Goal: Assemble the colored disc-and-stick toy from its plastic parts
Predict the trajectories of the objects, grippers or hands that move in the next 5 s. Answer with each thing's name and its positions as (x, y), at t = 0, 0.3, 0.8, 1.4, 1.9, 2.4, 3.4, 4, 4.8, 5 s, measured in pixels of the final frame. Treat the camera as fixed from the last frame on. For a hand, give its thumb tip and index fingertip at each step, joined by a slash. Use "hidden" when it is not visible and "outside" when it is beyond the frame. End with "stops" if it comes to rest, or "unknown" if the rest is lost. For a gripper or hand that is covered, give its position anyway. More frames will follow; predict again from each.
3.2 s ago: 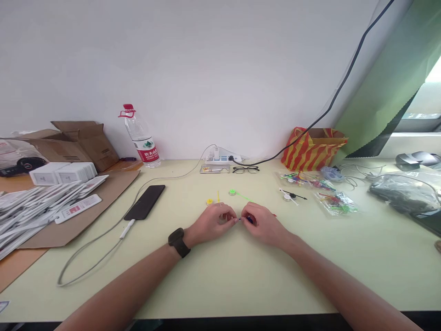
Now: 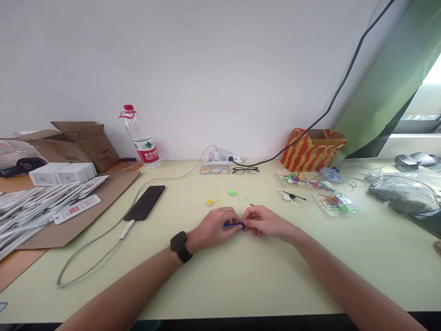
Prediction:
yellow plastic stick: (218, 199) (218, 199) (218, 199) (218, 199) (218, 199) (218, 199) (218, 199) (217, 207) stops
left hand: (242, 227)/(244, 230) (240, 228)/(244, 229) (240, 228)/(241, 228) (239, 228)/(241, 229) (240, 229)/(242, 225) (240, 228)/(238, 230) (215, 198)/(217, 197) (216, 202)/(218, 198) (219, 203)/(223, 205) (220, 204)/(224, 205)
right hand: (242, 226)/(246, 226) (244, 225)/(247, 225) (245, 226)/(246, 226) (246, 226)/(247, 227) (246, 225)/(247, 227) (245, 227)/(248, 230) (265, 186)/(264, 193) (257, 205)/(254, 204) (252, 208)/(247, 206) (244, 219)/(239, 216)

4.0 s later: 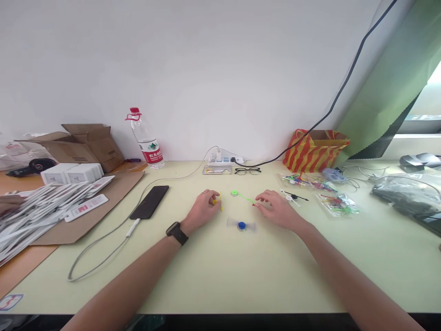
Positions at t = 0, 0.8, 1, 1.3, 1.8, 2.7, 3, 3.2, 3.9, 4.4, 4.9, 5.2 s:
blue plastic disc: (242, 225) (242, 225) (242, 225) (242, 225) (241, 225) (283, 195) stops
blue plastic stick: (242, 225) (242, 225) (242, 225) (242, 225) (241, 226) (275, 190) (279, 193) (280, 193) (283, 197) stops
yellow plastic disc: (214, 200) (219, 202) (219, 203) (219, 203) (219, 203) (235, 216) (237, 217) (238, 218) (234, 205) (238, 210) (238, 211) (237, 213)
yellow plastic stick: (220, 205) (223, 208) (223, 207) (224, 207) (224, 208) (244, 211) stops
left hand: (219, 202)/(221, 198) (222, 203)/(225, 204) (222, 204)/(226, 204) (223, 205)/(227, 205) (223, 205)/(227, 205) (238, 221)/(244, 212) (240, 223)/(243, 219) (241, 223)/(241, 218) (239, 212)/(240, 203) (244, 218)/(247, 210) (242, 217)/(247, 209) (240, 217)/(244, 214)
right hand: (259, 205)/(256, 204) (254, 208)/(249, 206) (246, 219)/(241, 215) (245, 223)/(241, 218) (245, 223)/(241, 218) (277, 193)/(275, 194) (283, 196)/(281, 196) (264, 202)/(256, 200) (248, 218)/(247, 223) (245, 216)/(244, 219) (246, 212)/(241, 211) (245, 215)/(244, 216)

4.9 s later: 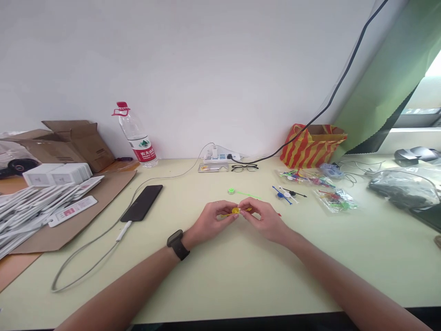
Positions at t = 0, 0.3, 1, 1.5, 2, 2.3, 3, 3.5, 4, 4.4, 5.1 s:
yellow plastic disc: (235, 211) (234, 213) (237, 209) (234, 207) (236, 210) (237, 211) (235, 208) (236, 209) (237, 211) (237, 215) (272, 197)
yellow plastic stick: (243, 211) (242, 212) (238, 217) (235, 209) (238, 212) (237, 214) (236, 211) (238, 213) (240, 218) (236, 218) (271, 195)
left hand: (239, 216)/(244, 209) (238, 217)/(241, 213) (236, 211)/(238, 205) (234, 207)/(234, 204) (237, 210)/(237, 208) (238, 214)/(238, 210) (235, 208)/(235, 205) (237, 211)/(236, 208) (238, 212)/(238, 210) stops
right hand: (243, 212)/(239, 211) (243, 214)/(242, 216) (250, 203)/(246, 198) (249, 206)/(245, 196) (242, 209)/(245, 206) (242, 210)/(244, 207) (249, 204)/(247, 198) (244, 209)/(245, 205) (244, 212)/(245, 206) (243, 217)/(237, 215) (275, 199)/(274, 201)

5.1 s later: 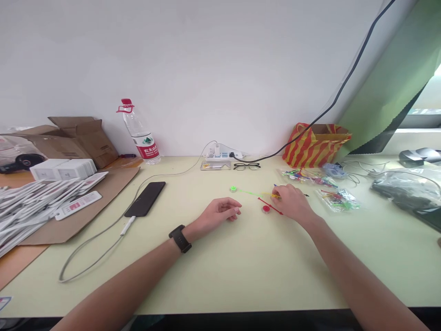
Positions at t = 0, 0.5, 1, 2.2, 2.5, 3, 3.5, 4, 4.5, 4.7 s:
red plastic disc: (266, 209) (266, 209) (246, 224) (238, 210) (238, 208) (239, 210) (238, 210) (239, 207) (238, 204) (237, 201)
red plastic stick: (271, 206) (262, 201) (250, 221) (248, 197) (240, 208) (242, 210) (242, 210) (238, 209) (240, 207) (239, 202)
left hand: (241, 210)/(242, 210) (241, 211)/(242, 211) (248, 231)/(249, 228) (242, 216)/(242, 210) (243, 215)/(243, 207) (245, 219)/(247, 210) (242, 213)/(245, 213) (240, 207)/(243, 204) (239, 206)/(241, 204) (238, 206)/(239, 203)
right hand: (277, 198)/(276, 200) (271, 208)/(269, 210) (251, 220)/(245, 223) (251, 199)/(249, 199) (247, 206)/(240, 204) (244, 213)/(241, 208) (247, 211)/(242, 208) (247, 205)/(245, 203) (249, 203)/(246, 198) (251, 201)/(248, 194)

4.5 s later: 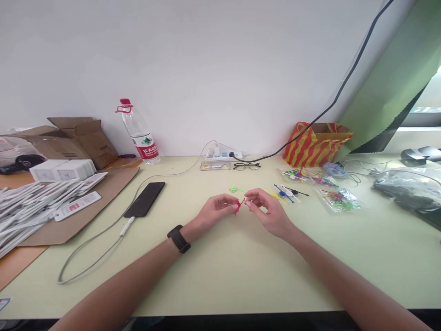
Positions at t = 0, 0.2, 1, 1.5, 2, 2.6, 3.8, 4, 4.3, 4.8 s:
right hand: (248, 203)/(245, 198) (251, 201)/(247, 194) (262, 188)/(248, 197) (266, 184)/(249, 191) (244, 207)/(245, 195) (252, 203)/(250, 187) (254, 197)/(251, 191) (256, 192)/(255, 195) (244, 208)/(247, 201) (249, 207)/(248, 197)

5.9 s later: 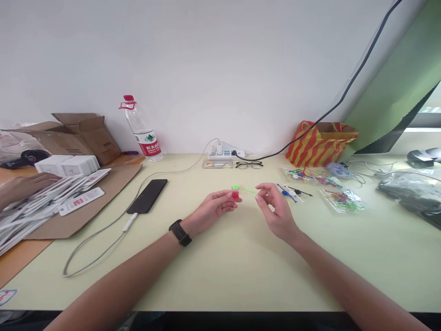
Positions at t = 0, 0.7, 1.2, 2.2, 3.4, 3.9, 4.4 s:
red plastic disc: (236, 196) (238, 195) (239, 206) (256, 199) (273, 195) hidden hidden
red plastic stick: (236, 196) (241, 195) (238, 207) (253, 199) (270, 191) (270, 191) hidden
green plastic disc: (235, 188) (235, 188) (235, 188) (235, 188) (236, 188) (236, 195) (236, 205)
green plastic stick: (247, 191) (247, 191) (247, 191) (247, 191) (251, 200) (255, 201) (258, 195)
left hand: (233, 194)/(240, 195) (230, 207)/(241, 194) (241, 205)/(243, 199) (244, 216)/(247, 203) (240, 214)/(247, 200) (240, 213)/(238, 189) (241, 212)/(240, 205)
right hand: (258, 197)/(257, 191) (257, 197)/(254, 191) (247, 213)/(242, 206) (258, 206)/(254, 206) (259, 203)/(248, 202) (259, 203)/(250, 200) (258, 196)/(253, 200)

